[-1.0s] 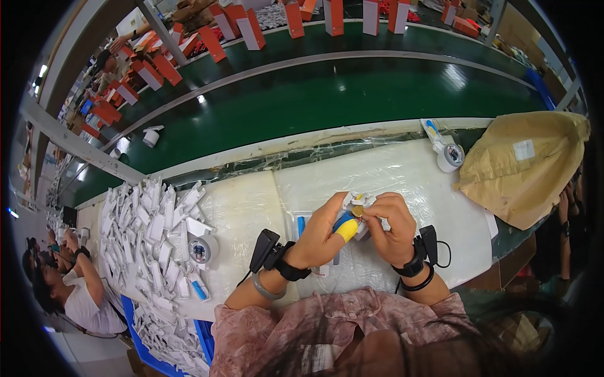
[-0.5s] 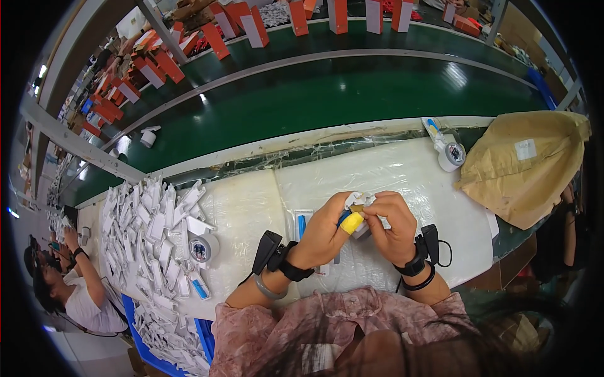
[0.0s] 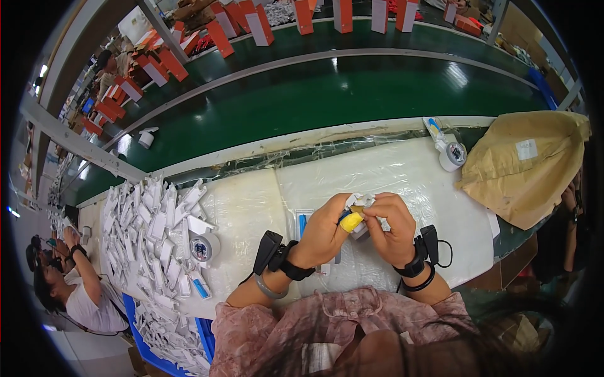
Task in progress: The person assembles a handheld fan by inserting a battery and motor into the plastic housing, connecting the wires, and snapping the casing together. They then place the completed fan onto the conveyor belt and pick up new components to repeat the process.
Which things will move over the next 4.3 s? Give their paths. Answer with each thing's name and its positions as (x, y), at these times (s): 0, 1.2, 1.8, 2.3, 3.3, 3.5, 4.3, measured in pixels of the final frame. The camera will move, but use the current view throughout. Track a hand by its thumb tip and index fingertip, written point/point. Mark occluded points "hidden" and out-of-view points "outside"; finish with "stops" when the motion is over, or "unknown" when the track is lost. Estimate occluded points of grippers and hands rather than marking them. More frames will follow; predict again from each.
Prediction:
white handheld fan with blue battery: (357, 215) (333, 212) (318, 190) (228, 129) stops
white handheld fan with blue battery: (304, 228) (304, 228) (304, 228) (311, 246) (346, 229) (344, 227) (345, 209)
left hand: (356, 214)/(358, 199) (335, 203)/(331, 194) (308, 175)/(306, 173) (285, 170)/(289, 149) (329, 239)/(327, 218) (330, 228)/(323, 207) (330, 185)/(342, 186)
right hand: (365, 216)/(368, 211) (357, 215)/(359, 199) (352, 218)/(355, 193) (326, 275)/(312, 240) (366, 229)/(357, 223) (363, 233)/(356, 227) (368, 207)/(370, 203)

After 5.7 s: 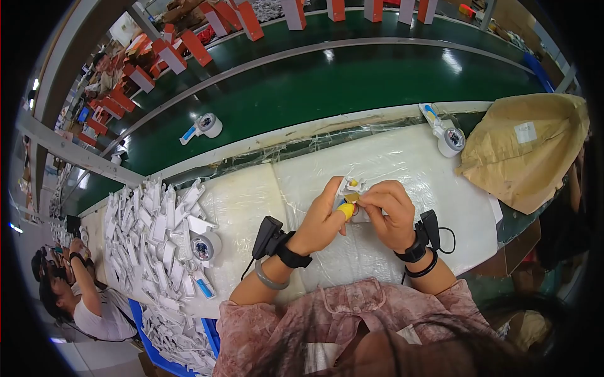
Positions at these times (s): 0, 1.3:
left hand: (344, 207)/(354, 186) (356, 206)/(357, 184)

